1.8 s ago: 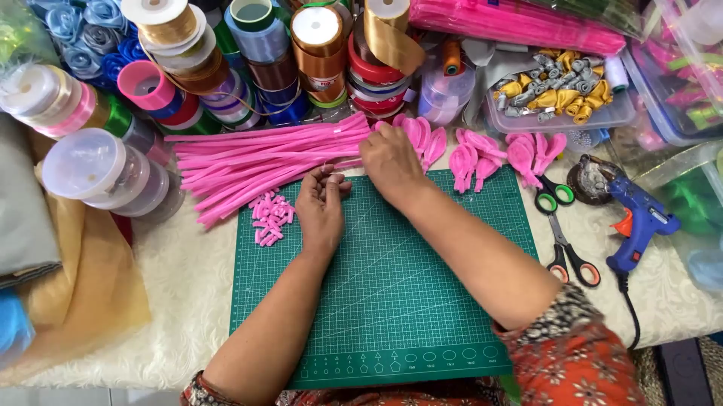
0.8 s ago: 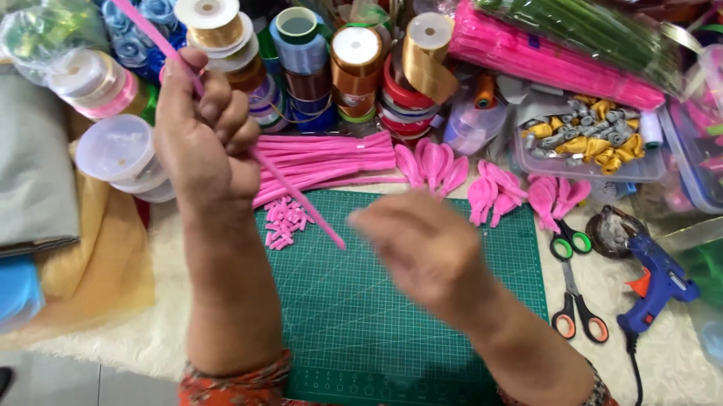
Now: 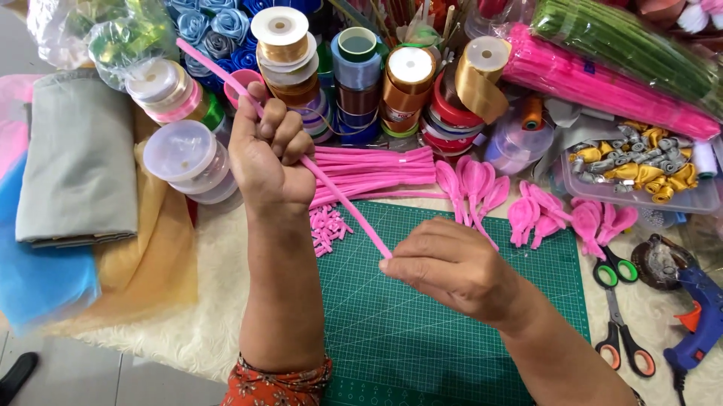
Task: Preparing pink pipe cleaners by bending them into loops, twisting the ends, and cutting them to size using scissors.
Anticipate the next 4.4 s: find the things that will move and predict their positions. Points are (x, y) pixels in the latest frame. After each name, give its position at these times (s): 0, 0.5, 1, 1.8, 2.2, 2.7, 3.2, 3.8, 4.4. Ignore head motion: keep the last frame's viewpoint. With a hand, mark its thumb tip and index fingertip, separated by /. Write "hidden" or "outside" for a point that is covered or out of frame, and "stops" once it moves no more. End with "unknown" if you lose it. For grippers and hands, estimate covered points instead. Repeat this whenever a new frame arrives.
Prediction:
pink pipe cleaner: (296, 155) (363, 250) (440, 266) (484, 136) (449, 128) (385, 164) (457, 188) (473, 202) (471, 238)
left hand: (246, 93)/(256, 90) (375, 123)/(389, 153) (483, 190)/(477, 213) (435, 157)/(449, 144) (446, 159)/(486, 175) (350, 107)/(404, 139) (460, 159)/(464, 209) (483, 176)/(464, 220) (495, 198)/(481, 245)
right hand: (390, 276)/(383, 262) (448, 284)/(441, 267) (485, 205)/(486, 169) (542, 172)/(553, 175) (453, 202)/(449, 202) (384, 248)/(394, 257) (481, 183)/(492, 157) (502, 176)/(491, 176) (520, 211)/(503, 200)

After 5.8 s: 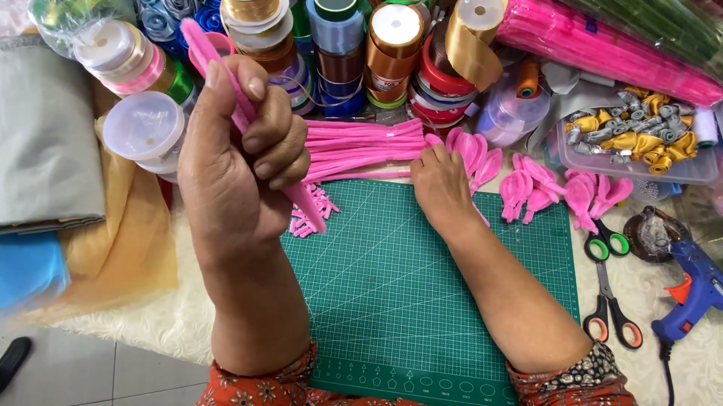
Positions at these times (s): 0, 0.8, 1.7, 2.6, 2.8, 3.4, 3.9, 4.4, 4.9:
pink pipe cleaner: (251, 126) (370, 152) (330, 119) (427, 170) (424, 173) (389, 173) (406, 176) (426, 141) (465, 170)
pink pipe cleaner: hidden hidden (346, 200) (441, 247) (439, 249) (540, 123) (441, 107) (477, 110) (513, 147)
left hand: (215, 65)/(257, 99) (393, 118)/(406, 153) (348, 72)/(372, 70) (476, 171)/(482, 167) (475, 177)/(481, 167) (412, 125)/(456, 141) (429, 121)/(476, 127) (453, 139)/(476, 150) (486, 173)/(482, 193)
right hand: (425, 167)/(422, 173) (472, 133)/(478, 128) (358, 379)/(352, 366) (500, 170)/(509, 129) (503, 170)/(508, 137) (514, 189)/(524, 183) (422, 195)/(425, 201) (535, 144)/(559, 124) (566, 118)/(568, 109)

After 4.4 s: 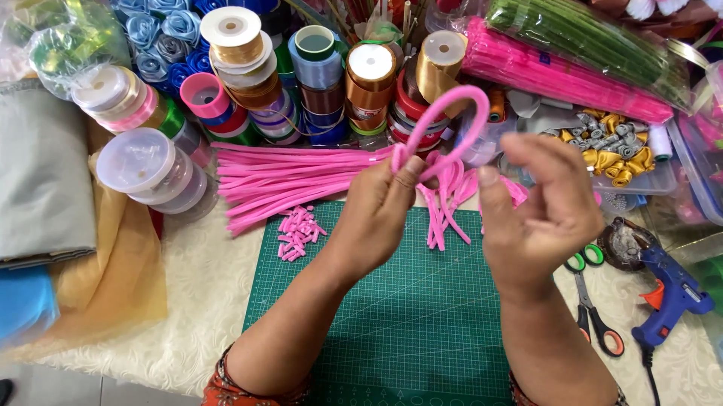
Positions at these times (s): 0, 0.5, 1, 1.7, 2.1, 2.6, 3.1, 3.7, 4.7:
pink pipe cleaner: (398, 164) (434, 188) (434, 192) (419, 226) (387, 169) (326, 172) (88, 227) (180, 160) (213, 152)
pink pipe cleaner: (441, 135) (475, 167) (483, 178) (491, 201) (449, 234) (333, 172) (88, 224) (188, 157) (212, 147)
pink pipe cleaner: hidden hidden hidden hidden hidden hidden hidden (416, 50) (269, 153)
left hand: (420, 162)/(444, 170) (451, 191)/(452, 209) (455, 192)/(465, 230) (457, 205)/(465, 252) (407, 163)/(433, 171) (336, 133)/(346, 187) outside/(99, 218) (229, 148)/(248, 134) (165, 92)/(210, 71)
right hand: (490, 163)/(508, 145) (518, 140)/(518, 131) (540, 146)/(532, 133) (561, 164)/(550, 160) (493, 202)/(495, 191) (422, 168)/(417, 159) (358, 184)/(357, 189) (357, 149)/(356, 146) (394, 202)/(391, 193)

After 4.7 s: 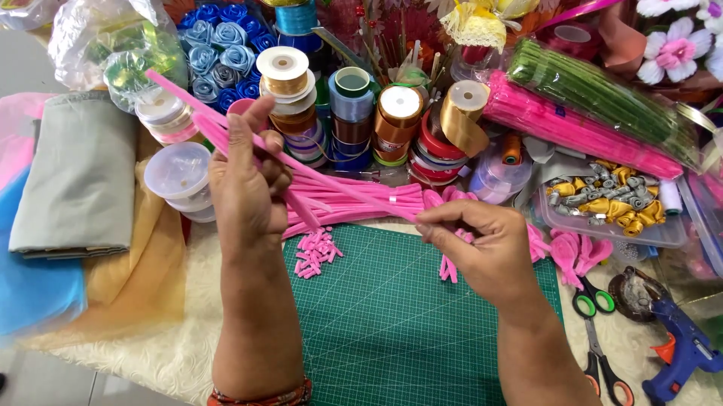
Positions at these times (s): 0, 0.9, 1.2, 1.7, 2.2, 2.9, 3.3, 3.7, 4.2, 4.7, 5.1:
pink pipe cleaner: (260, 169) (344, 180) (383, 186) (396, 198) (395, 197) (410, 193) (394, 187) (363, 180) (388, 278) (371, 289) (368, 293)
pink pipe cleaner: (260, 165) (350, 173) (398, 181) (411, 182) (415, 183) (427, 187) (410, 182) (380, 178) (400, 284) (385, 291) (382, 297)
pink pipe cleaner: (311, 175) (373, 194) hidden hidden hidden hidden hidden hidden hidden hidden hidden
green and black scissors: (589, 294) (589, 294) (589, 294) (589, 294) (589, 294) (589, 294) (589, 294) (588, 295) (587, 294) (590, 320) (630, 358)
left hand: (230, 115)/(267, 100) (336, 135)/(353, 124) (390, 154)/(407, 140) (413, 165)/(417, 145) (416, 162)/(419, 145) (425, 176)/(428, 166) (416, 175)/(420, 165) (384, 161)/(390, 145) (416, 271)/(413, 274) (403, 281)/(397, 277) (397, 287)/(396, 289)
right hand: (418, 230)/(416, 220) (411, 197)/(405, 189) (402, 205)/(405, 198) (406, 204)/(405, 198) (399, 205)/(401, 209) (401, 202)/(404, 214) (449, 208)/(442, 200) (587, 303)/(591, 293) (588, 301)/(604, 307) (584, 335)/(606, 336) (629, 383)/(654, 379)

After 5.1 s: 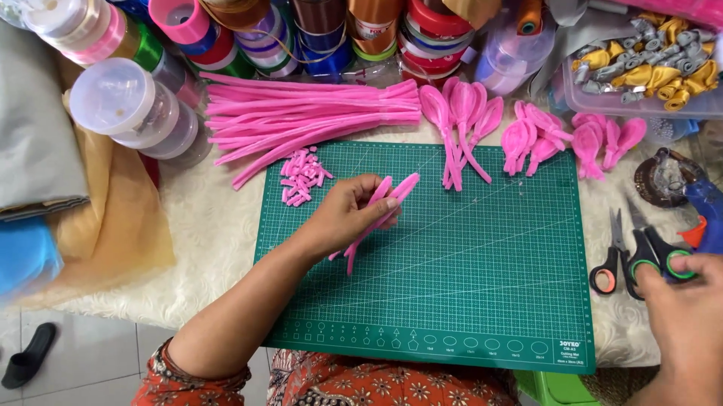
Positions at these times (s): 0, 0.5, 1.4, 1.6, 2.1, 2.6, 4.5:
pink pipe cleaner: (364, 214) (385, 227) (399, 258) (393, 254) (396, 257) (393, 259) (352, 236)
pink pipe cleaner: (380, 217) (408, 227) (420, 247) (414, 243) (416, 246) (417, 249) (370, 228)
green and black scissors: (652, 246) (443, 302) (463, 278) (458, 276) (456, 275) (457, 280) (587, 244)
left hand: (396, 203)/(395, 207) (408, 233)/(406, 233) (409, 262)/(413, 262) (403, 261)/(407, 259) (405, 265)/(406, 264) (399, 267)/(401, 268) (385, 229)/(387, 229)
right hand: (647, 270)/(675, 264) (462, 334)/(425, 338) (505, 302)/(447, 335) (489, 298)/(452, 332) (489, 297)/(438, 327) (487, 300)/(457, 336) (714, 292)/(719, 291)

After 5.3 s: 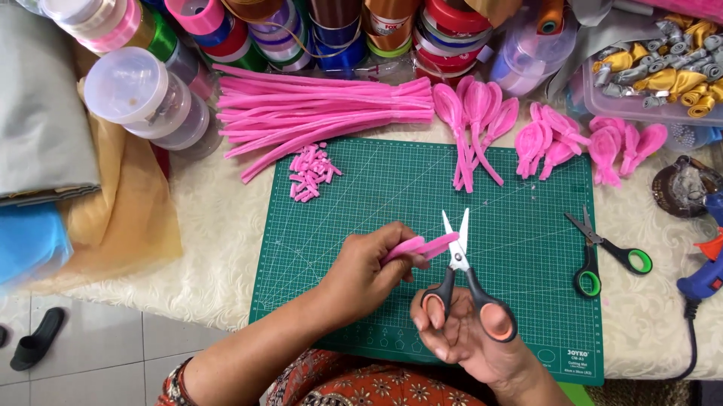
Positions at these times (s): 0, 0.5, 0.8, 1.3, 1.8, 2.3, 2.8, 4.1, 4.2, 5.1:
pink pipe cleaner: (398, 249) (399, 250) (401, 249) (392, 228) (392, 218) (399, 224) (401, 240) (383, 250) (374, 250) (377, 188)
pink pipe cleaner: (424, 249) (427, 247) (431, 250) (394, 243) stops
orange and black scissors: (463, 282) (472, 270) (478, 275) (501, 270) (439, 297) (444, 295) (448, 286) (585, 256) (563, 266) (545, 246)
left hand: (416, 256)/(421, 257) (416, 256)/(413, 262) (410, 258)/(410, 265) (403, 232)/(395, 243) (395, 221)/(391, 232) (411, 232)/(397, 238) (422, 247)/(401, 246) (401, 255)/(398, 254) (401, 247)/(396, 243) (391, 190)/(390, 184)
right hand: (493, 308)/(438, 323) (510, 285)/(464, 322) (508, 286)/(479, 323) (531, 294)/(480, 318) (465, 319)/(426, 348) (471, 317)/(431, 347) (480, 310)/(434, 339) (574, 289)/(551, 296) (537, 287)/(546, 289) (528, 262)/(531, 243)

